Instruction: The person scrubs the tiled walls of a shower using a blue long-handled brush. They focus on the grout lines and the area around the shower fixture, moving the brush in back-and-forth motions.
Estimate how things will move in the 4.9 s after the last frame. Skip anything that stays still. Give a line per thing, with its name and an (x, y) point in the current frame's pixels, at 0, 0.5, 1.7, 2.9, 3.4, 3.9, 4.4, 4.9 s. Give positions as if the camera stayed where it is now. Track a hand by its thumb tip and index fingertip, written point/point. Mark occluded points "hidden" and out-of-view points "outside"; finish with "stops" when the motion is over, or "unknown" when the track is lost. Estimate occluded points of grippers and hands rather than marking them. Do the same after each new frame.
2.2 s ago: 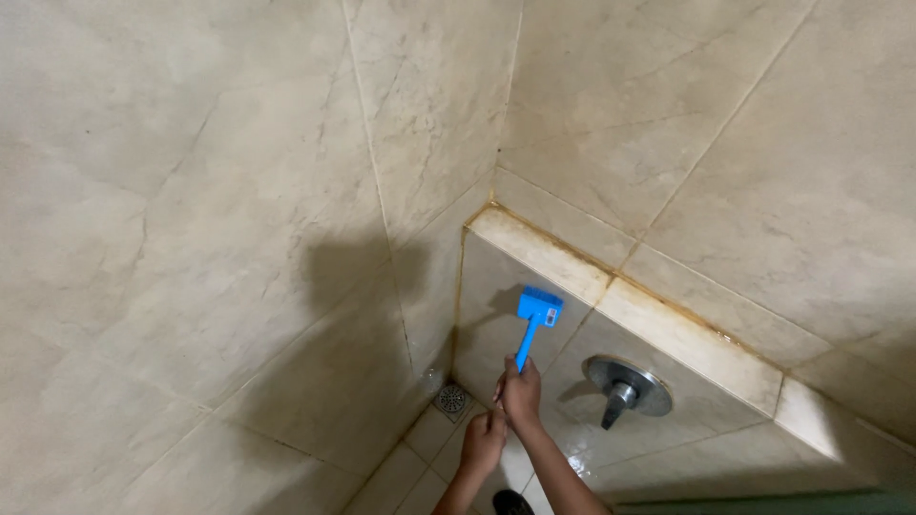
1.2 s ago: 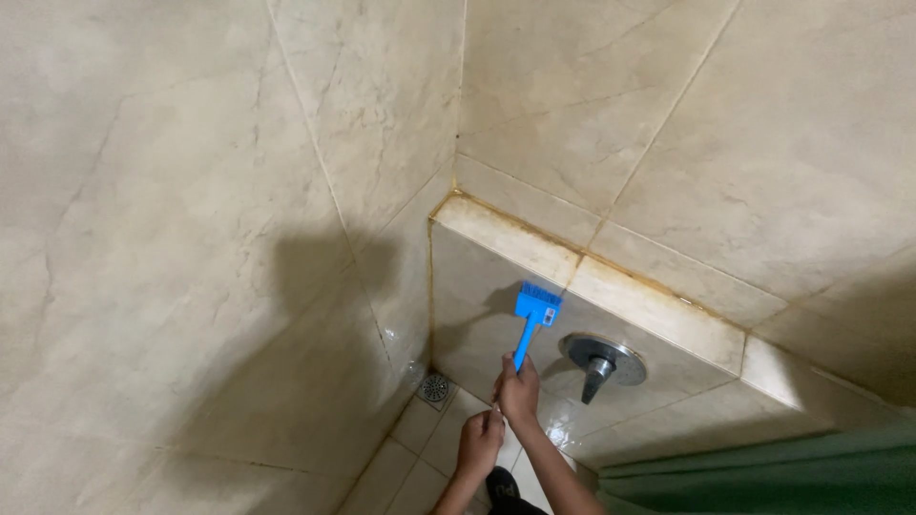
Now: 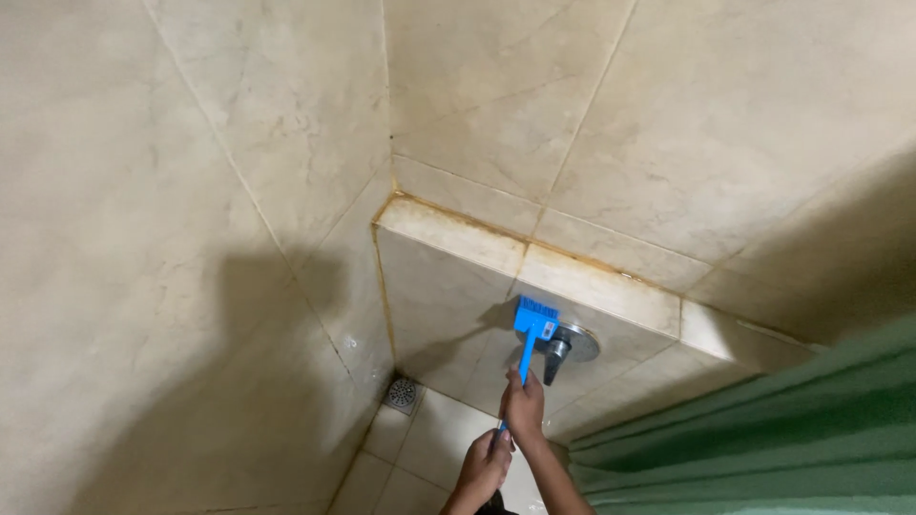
blue long-handled scrub brush: (525, 359) (543, 368) (578, 387) (595, 398) (604, 403) (599, 397) (566, 377) (531, 367)
left hand: (507, 435)/(510, 455) (529, 442)/(532, 463) (559, 457)/(562, 480) (572, 463)/(568, 486) (578, 461)/(576, 486) (576, 460)/(574, 483) (549, 443)/(551, 466) (516, 427)/(521, 451)
right hand: (514, 370)/(505, 380) (531, 376)/(524, 388) (569, 390)/(559, 401) (586, 399)/(572, 409) (594, 400)/(581, 408) (587, 396)/(576, 405) (556, 381)/(548, 391) (520, 377)/(516, 382)

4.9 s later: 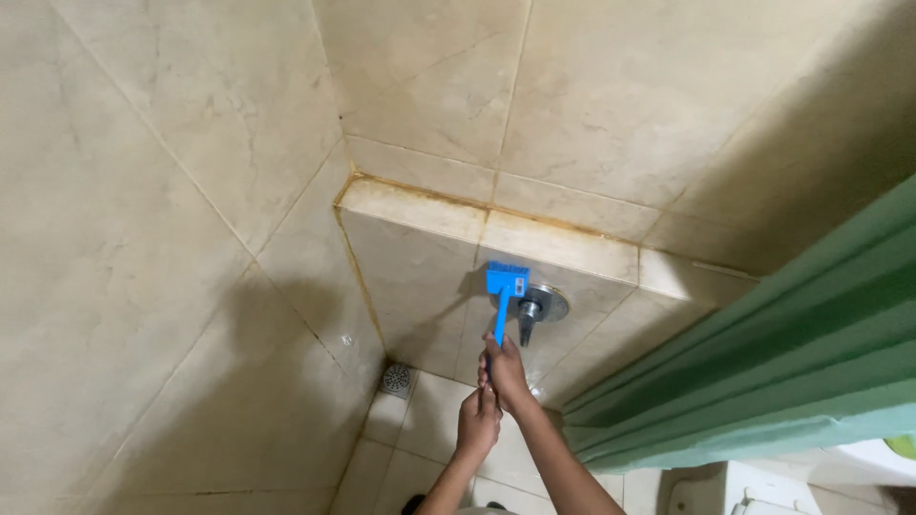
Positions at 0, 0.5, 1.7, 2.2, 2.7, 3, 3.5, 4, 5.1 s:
blue long-handled scrub brush: (499, 329) (481, 325) (466, 325) (469, 332) (467, 332) (476, 350) (495, 344) (530, 343) (607, 348)
left hand: (489, 387)/(496, 409) (470, 385)/(478, 406) (454, 381)/(459, 404) (457, 388)/(462, 411) (457, 389)/(461, 413) (461, 396)/(466, 420) (476, 395)/(477, 417) (509, 397)/(507, 416) (593, 404)/(597, 425)
right hand: (488, 338)/(486, 344) (469, 333)/(469, 345) (454, 333)/(457, 344) (456, 341)/(458, 352) (456, 343)/(459, 354) (463, 352)/(464, 362) (478, 350)/(480, 359) (517, 346)/(511, 355) (595, 351)/(589, 364)

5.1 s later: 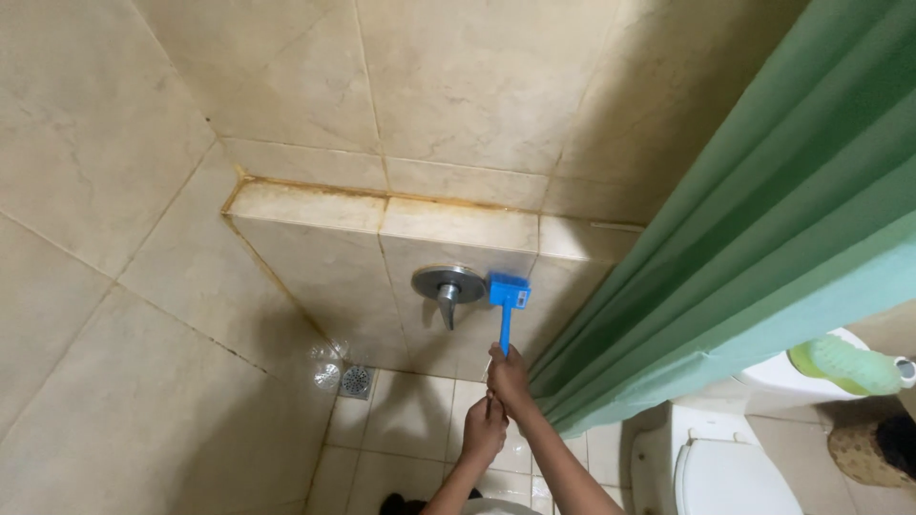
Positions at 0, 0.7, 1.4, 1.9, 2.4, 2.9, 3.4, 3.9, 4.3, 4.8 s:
blue long-handled scrub brush: (505, 336) (506, 335) (520, 322) (541, 322) (555, 325) (563, 332) (561, 336) (546, 340) (523, 347) (513, 349)
left hand: (498, 393)/(503, 413) (496, 396)/(501, 413) (504, 385)/(512, 395) (533, 384)/(539, 401) (541, 382)/(550, 402) (555, 381)/(561, 401) (558, 382)/(564, 401) (544, 384)/(553, 404) (517, 395)/(528, 414) (507, 394)/(517, 416)
right hand: (492, 342)/(488, 355) (493, 342)/(491, 356) (506, 332)/(502, 342) (534, 331)/(528, 341) (549, 331)/(541, 343) (556, 333)/(551, 347) (555, 337)/(550, 353) (539, 344)/(536, 355) (511, 352)/(512, 365) (501, 355)/(503, 366)

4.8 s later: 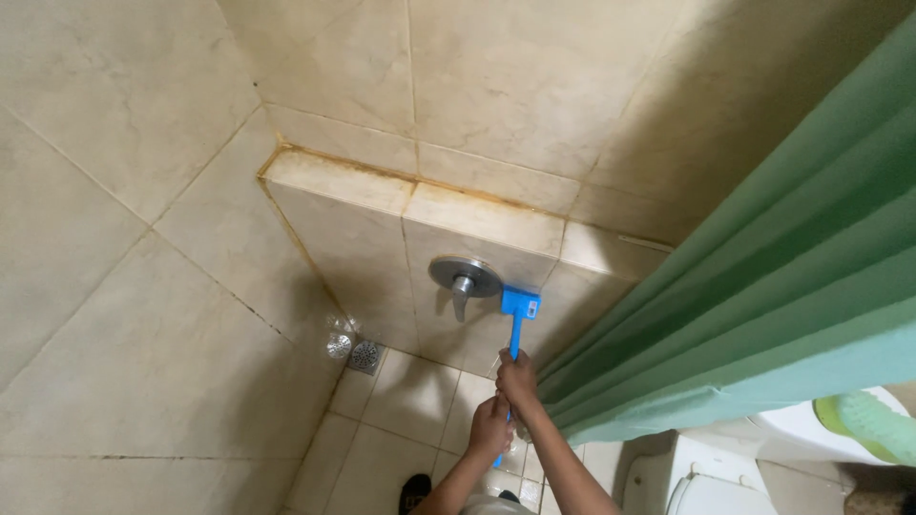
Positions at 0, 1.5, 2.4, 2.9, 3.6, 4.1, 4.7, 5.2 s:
blue long-handled scrub brush: (515, 343) (476, 339) (417, 356) (408, 319) (363, 291) (335, 280) (308, 273) (298, 275)
left hand: (501, 388)/(508, 411) (462, 389)/(471, 413) (396, 403)/(405, 430) (388, 372)/(396, 396) (350, 338)/(360, 367) (325, 328)/(330, 356) (307, 330)/(317, 349) (299, 323)/(309, 344)
right hand: (501, 347)/(502, 358) (466, 345)/(463, 356) (405, 361)/(406, 372) (393, 328)/(396, 340) (349, 303)/(351, 307) (322, 292)/(325, 299) (294, 287)/(295, 292) (287, 284)/(292, 292)

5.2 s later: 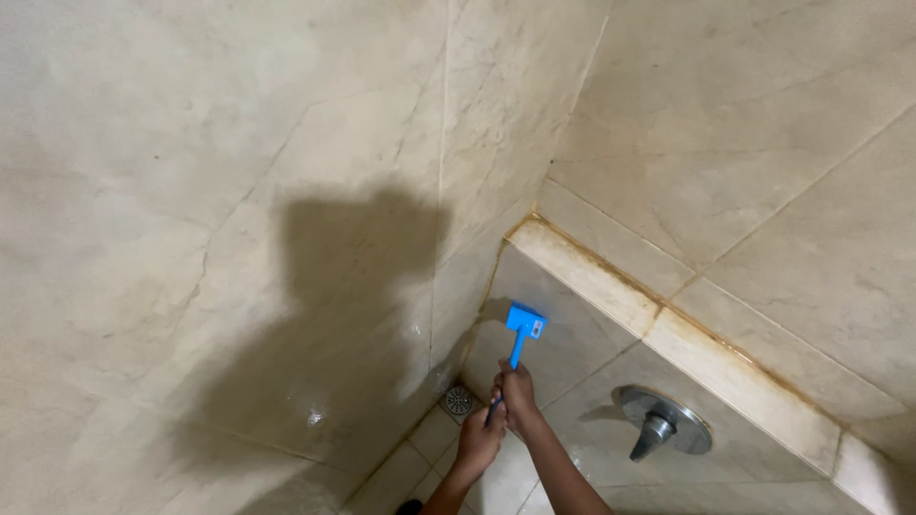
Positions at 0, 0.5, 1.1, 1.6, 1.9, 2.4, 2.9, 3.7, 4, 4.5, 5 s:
blue long-handled scrub brush: (517, 355) (512, 341) (493, 351) (468, 365) (430, 386) (363, 438) (351, 457) (349, 441) (346, 443) (350, 443) (312, 472)
left hand: (504, 403)/(504, 427) (503, 389)/(507, 409) (499, 400)/(508, 419) (486, 427)/(499, 441) (461, 458)/(473, 464) (403, 508)/(420, 514) (379, 514)/outside (387, 507)/outside (387, 508)/outside (386, 502)/(409, 514) outside
right hand: (503, 359)/(504, 369) (498, 342)/(500, 351) (485, 354)/(484, 364) (463, 374)/(463, 385) (423, 404)/(431, 424) (357, 463)/(363, 478) (349, 460)/(358, 472) (357, 444)/(359, 461) (355, 447)/(357, 464) (353, 446)/(355, 461) (307, 479)/(321, 488)

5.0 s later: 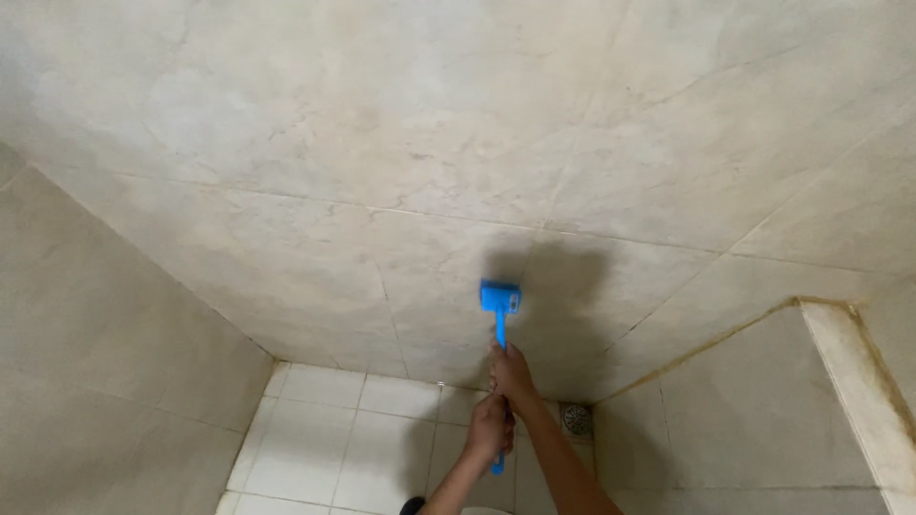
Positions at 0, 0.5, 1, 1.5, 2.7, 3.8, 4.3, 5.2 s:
blue long-handled scrub brush: (501, 336) (490, 327) (477, 328) (451, 308) (408, 315) (356, 292) (350, 299) (314, 300)
left hand: (500, 392)/(507, 412) (483, 387)/(492, 404) (470, 380)/(480, 405) (441, 377)/(452, 398) (410, 382)/(416, 401) (347, 363)/(355, 384) (342, 369)/(349, 388) (303, 367)/(315, 384)
right hand: (494, 338)/(494, 352) (479, 335)/(480, 349) (464, 337)/(466, 347) (437, 320)/(440, 332) (398, 328)/(400, 338) (343, 307)/(345, 316) (332, 315)/(335, 323) (310, 310)/(303, 320)

